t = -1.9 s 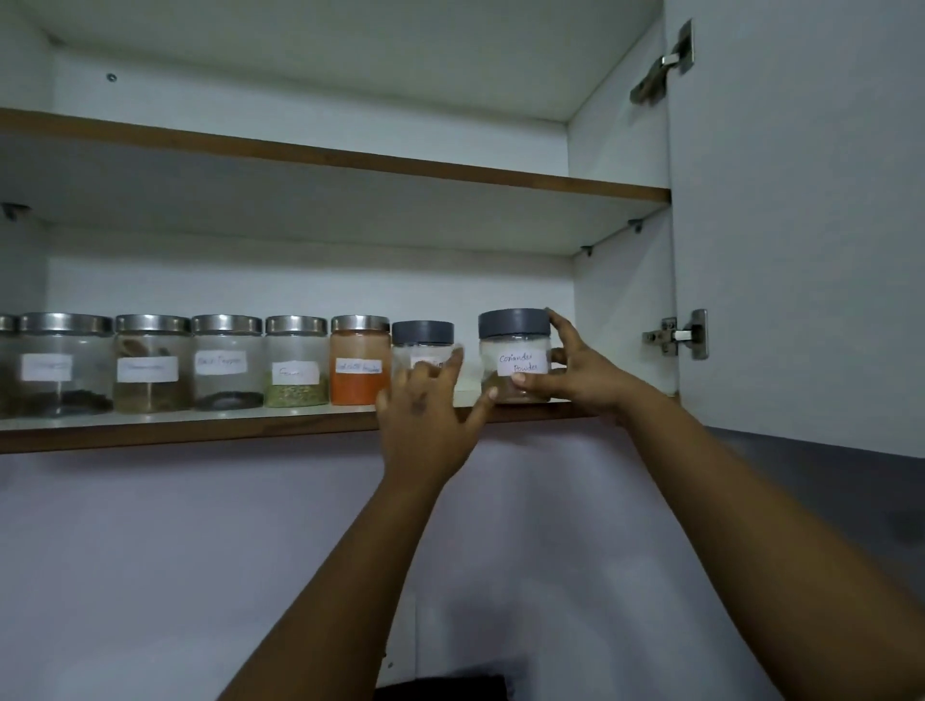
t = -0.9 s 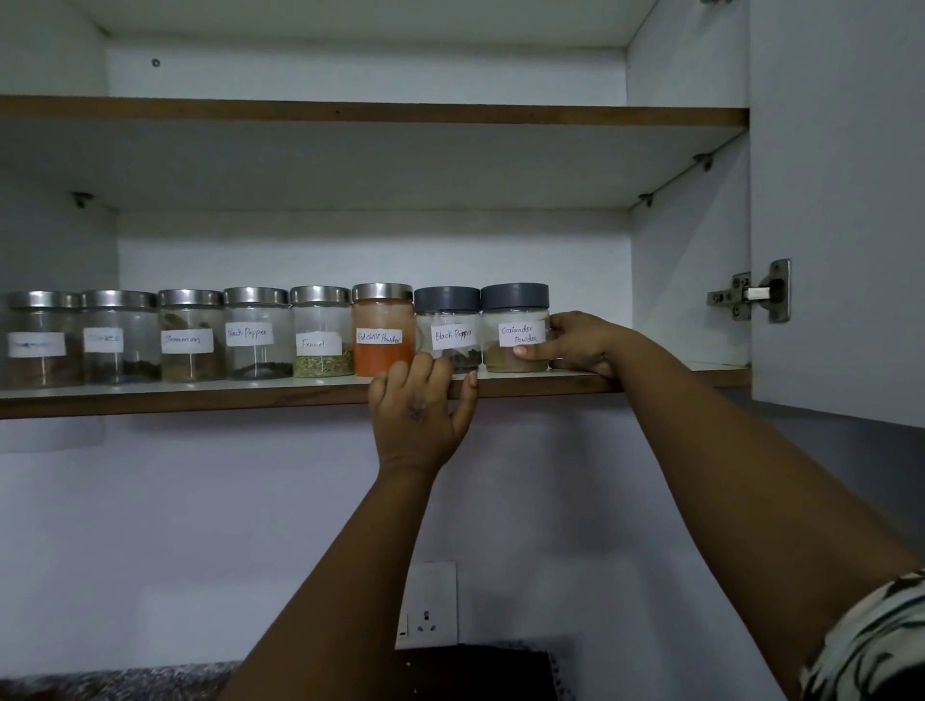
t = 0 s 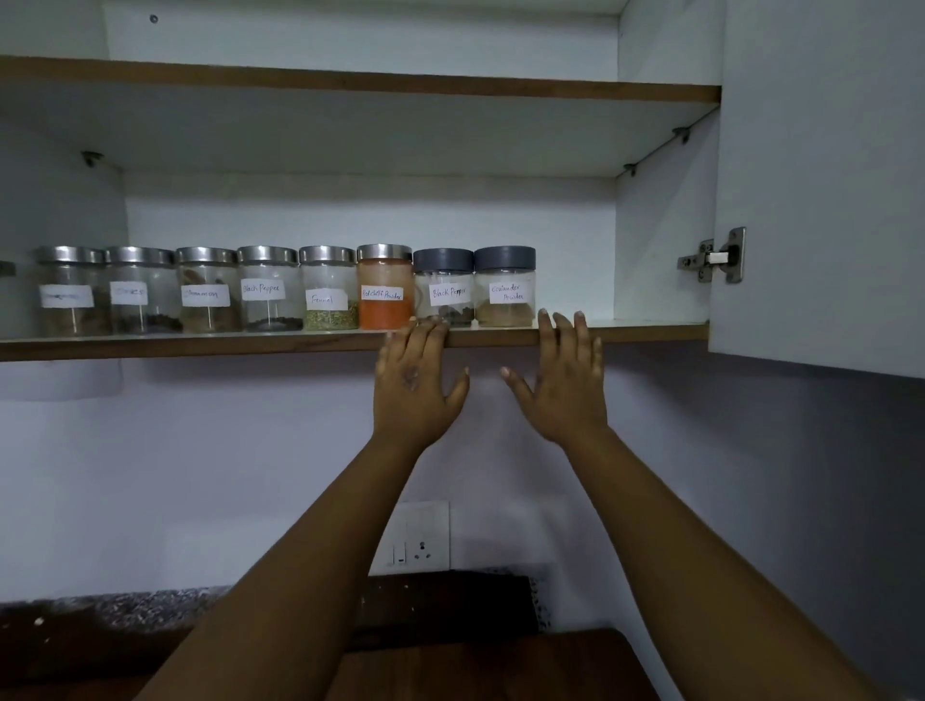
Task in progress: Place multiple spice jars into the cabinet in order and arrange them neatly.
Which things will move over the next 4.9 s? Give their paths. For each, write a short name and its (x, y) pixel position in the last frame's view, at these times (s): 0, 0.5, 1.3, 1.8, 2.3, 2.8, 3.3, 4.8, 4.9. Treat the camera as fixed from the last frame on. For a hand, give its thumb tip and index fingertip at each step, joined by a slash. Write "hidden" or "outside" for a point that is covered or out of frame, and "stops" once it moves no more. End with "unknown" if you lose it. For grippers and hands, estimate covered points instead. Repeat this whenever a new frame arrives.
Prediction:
grey-lid garam masala jar: hidden outside outside outside outside (358, 616) (473, 359) (572, 282) (569, 274)
left hand: (463, 366)/(441, 326) (416, 674)/(388, 608) outside outside outside (354, 644)/(360, 605) (472, 404)/(458, 346) (556, 349)/(523, 314) (516, 327)/(482, 278)
right hand: (507, 361)/(549, 311) (482, 644)/(522, 584) outside outside (353, 664)/(371, 683) (355, 637)/(411, 589) (475, 400)/(548, 328) (571, 282)/(627, 241) (553, 259)/(596, 227)

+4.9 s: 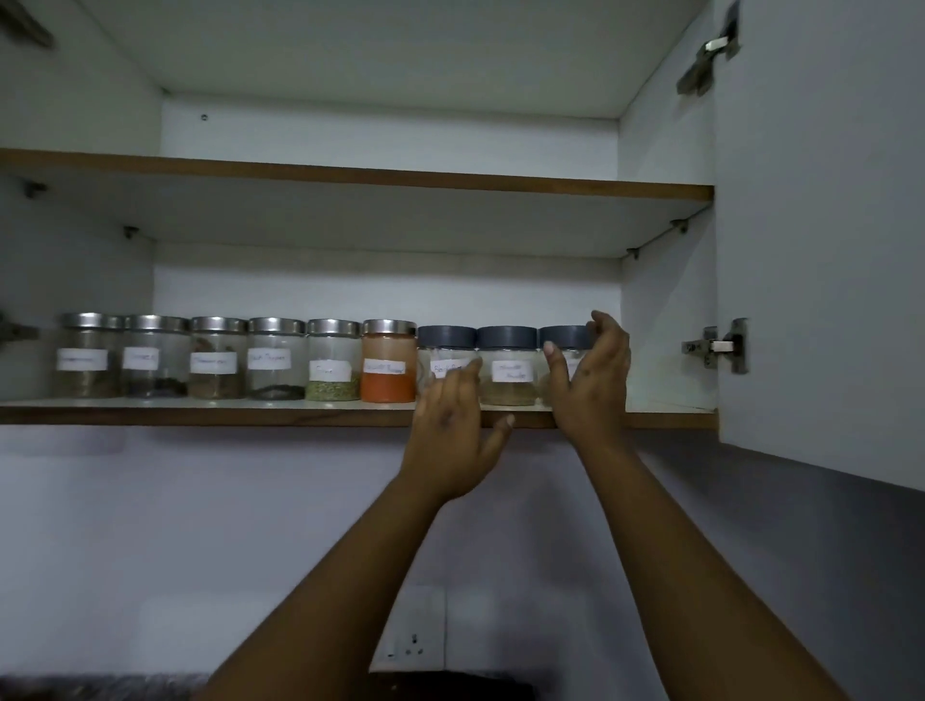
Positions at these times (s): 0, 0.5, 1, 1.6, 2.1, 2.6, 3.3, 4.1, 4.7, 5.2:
steel-lid jar of brown spice: (87, 357) (87, 357) (87, 357) (87, 357) (47, 348) (145, 361) (145, 357) stops
steel-lid cloves jar: (155, 357) (155, 357) (155, 357) (171, 361) (189, 362) (183, 368) (190, 348) stops
steel-lid black pepper jar: (276, 358) (276, 358) (276, 358) (276, 358) (276, 358) (276, 358) (276, 358) (295, 364) (307, 369) (307, 369)
left hand: (512, 412)/(479, 359) (201, 365)/(182, 313) (36, 288)/(50, 271) (100, 328)/(129, 322) (100, 301)/(130, 304) (132, 328)/(153, 309) (224, 303)/(225, 301) (249, 331)/(258, 329) (250, 318)/(253, 301) (288, 289)/(282, 292)
right hand: (550, 344)/(593, 315) (236, 339)/(262, 298) (156, 318)/(138, 288) (177, 322)/(186, 319) (196, 327)/(207, 328) (177, 329)/(191, 319) (245, 311)/(263, 313) (288, 324)/(293, 325) (292, 323)/(280, 293) (352, 265)/(350, 264)

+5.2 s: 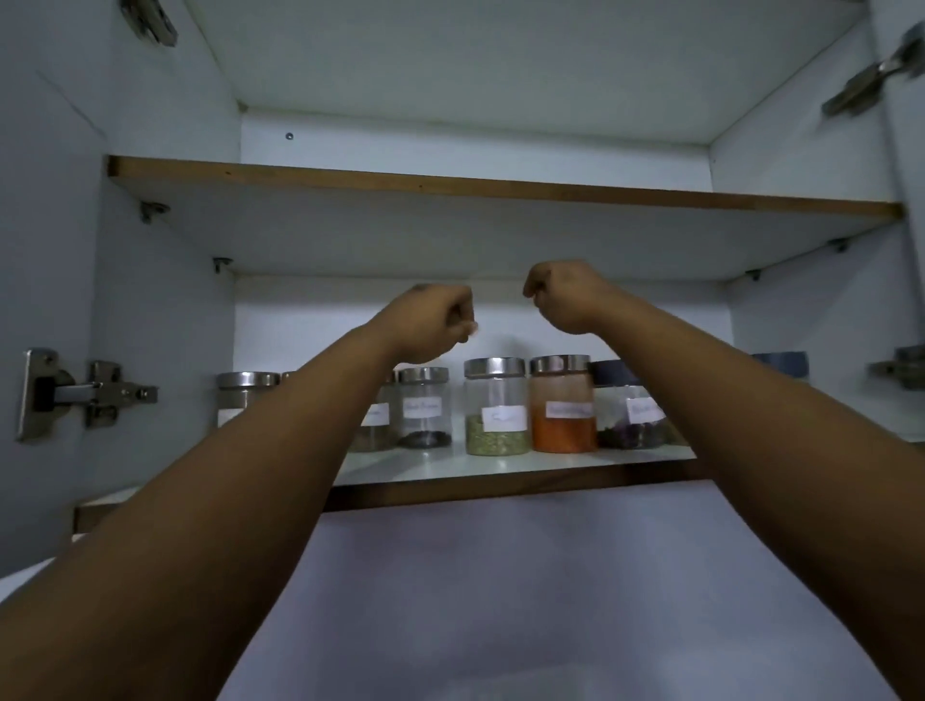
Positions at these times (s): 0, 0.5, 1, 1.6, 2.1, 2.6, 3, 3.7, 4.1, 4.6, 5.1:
steel-lid black pepper jar: (423, 408) (423, 408) (423, 408) (423, 408) (423, 408) (430, 409) (433, 408) (442, 408) stops
steel-lid red chilli powder jar: (562, 405) (575, 408) (542, 404) (535, 408) (537, 408) (538, 408) (538, 407) (537, 406) (551, 403) stops
left hand: (475, 323)/(465, 326) (518, 357)/(508, 354) (485, 365)/(485, 361) (449, 348)/(427, 330) (396, 415)/(389, 370) (460, 383)/(440, 368) (449, 384)/(444, 368) (493, 374)/(487, 353) (592, 399)/(576, 409) (636, 415)/(615, 425) (638, 373)/(624, 369)
right hand: (541, 292)/(527, 292) (574, 356)/(558, 351) (537, 369)/(548, 367) (523, 381)/(513, 349) (533, 385)/(526, 373) (531, 385)/(524, 370) (530, 378)/(523, 362) (533, 375)/(523, 353) (579, 303)/(555, 287) (692, 338)/(681, 328) (693, 371)/(690, 361)

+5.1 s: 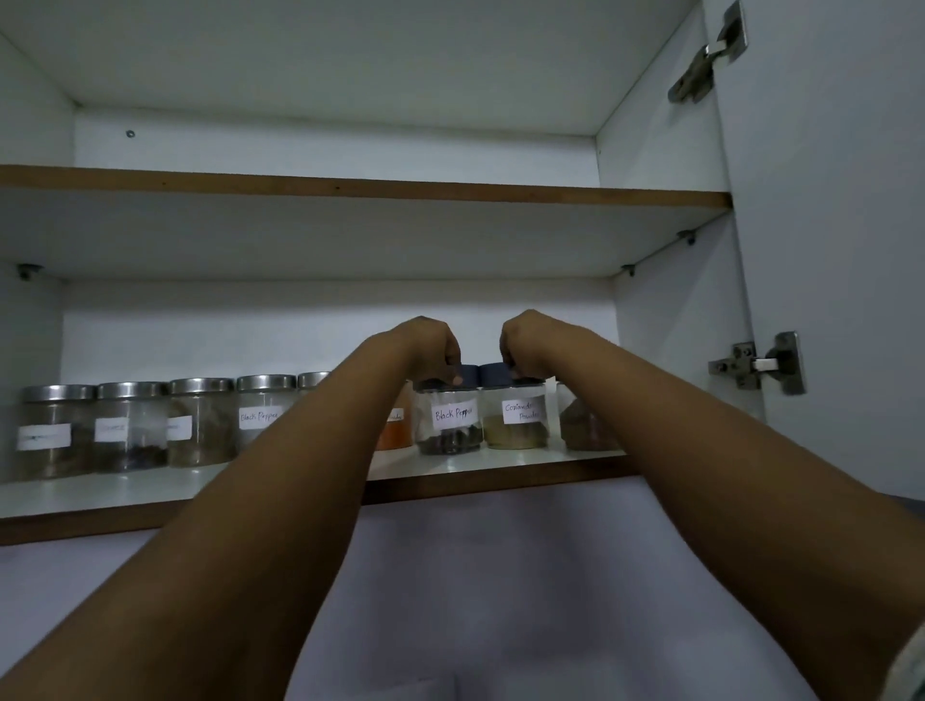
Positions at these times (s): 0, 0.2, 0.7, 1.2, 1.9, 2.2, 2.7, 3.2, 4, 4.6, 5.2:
grey-lid coriander powder jar: (515, 408) (506, 407) (494, 408) stops
grey-lid garam masala jar: (585, 423) (585, 423) (585, 423) (585, 423) (586, 402) (572, 401) (547, 400) (545, 400) (546, 407) stops
left hand: (458, 378)/(451, 373) (453, 381)/(448, 374) (447, 382)/(443, 375) (493, 370)/(484, 331) (564, 435)/(555, 473) (566, 436)/(557, 466) (565, 435)/(553, 458) (568, 435)/(556, 460) (569, 435)/(558, 458) (571, 443)/(557, 459) (568, 435)/(560, 463)
right hand: (515, 374)/(520, 364) (501, 376)/(511, 371) (495, 383)/(494, 373) (496, 363)/(482, 328) (589, 355)/(578, 352) (569, 355)/(562, 350) (549, 371)/(543, 364) (538, 378)/(532, 357) (513, 379)/(499, 366) (453, 374)/(431, 368) (508, 331)/(485, 316)

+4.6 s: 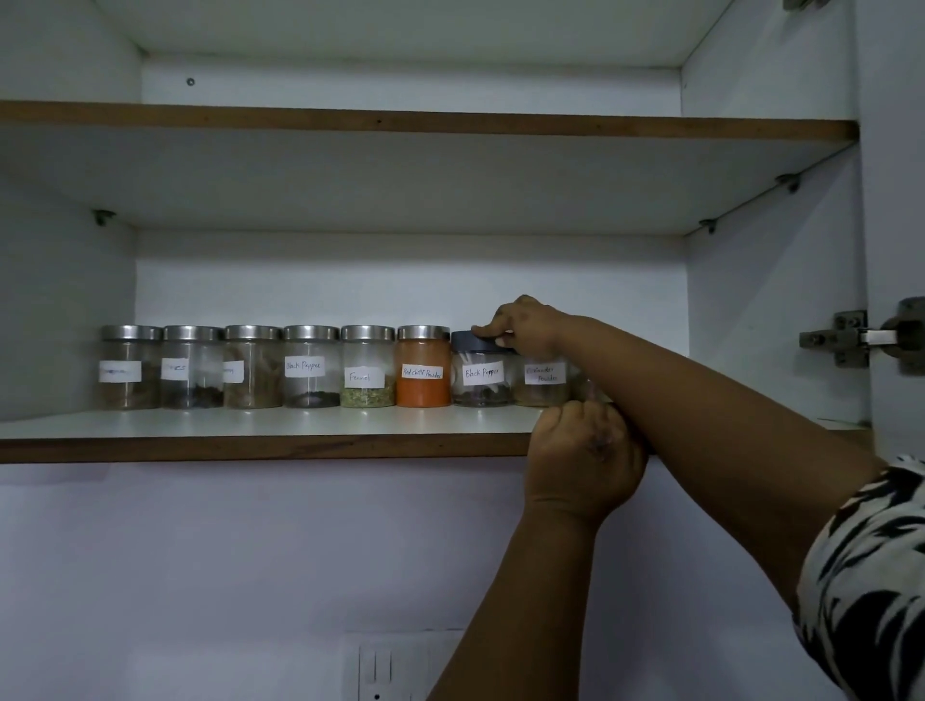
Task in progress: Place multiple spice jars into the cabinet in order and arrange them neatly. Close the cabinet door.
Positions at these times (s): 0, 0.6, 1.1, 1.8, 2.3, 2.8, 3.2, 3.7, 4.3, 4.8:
wooden cabinet door with white inside: (896, 224) (896, 224) (896, 224) (896, 224) hidden outside (670, 84) (664, 124) (638, 99) outside
left hand: (623, 413)/(605, 429) (620, 403)/(608, 434) (511, 421)/(511, 445) unknown
right hand: (498, 334)/(475, 327) (560, 287)/(535, 271) (598, 393)/(590, 378) unknown

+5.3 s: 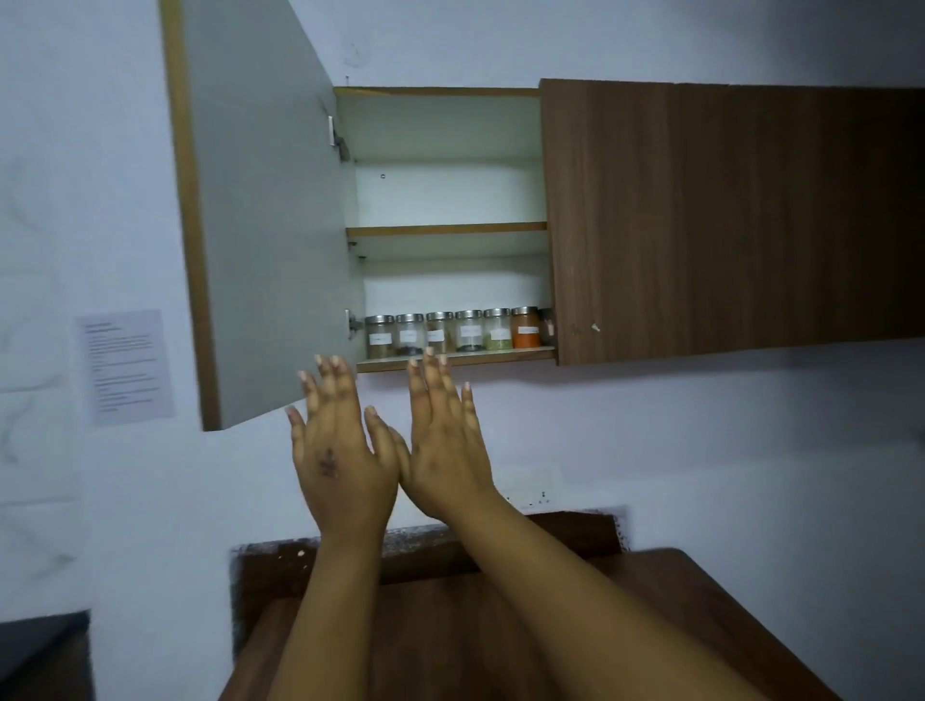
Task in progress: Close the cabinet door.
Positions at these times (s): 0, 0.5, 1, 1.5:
wooden cabinet door with white inside: (267, 210) (220, 180) (349, 218) (439, 241)
left hand: (361, 413)/(329, 361) (202, 382)/(235, 372) (434, 374)/(416, 328) (556, 367)/(549, 336)
right hand: (391, 418)/(417, 357) (209, 386)/(244, 332) (445, 364)/(443, 336) (562, 356)/(568, 331)

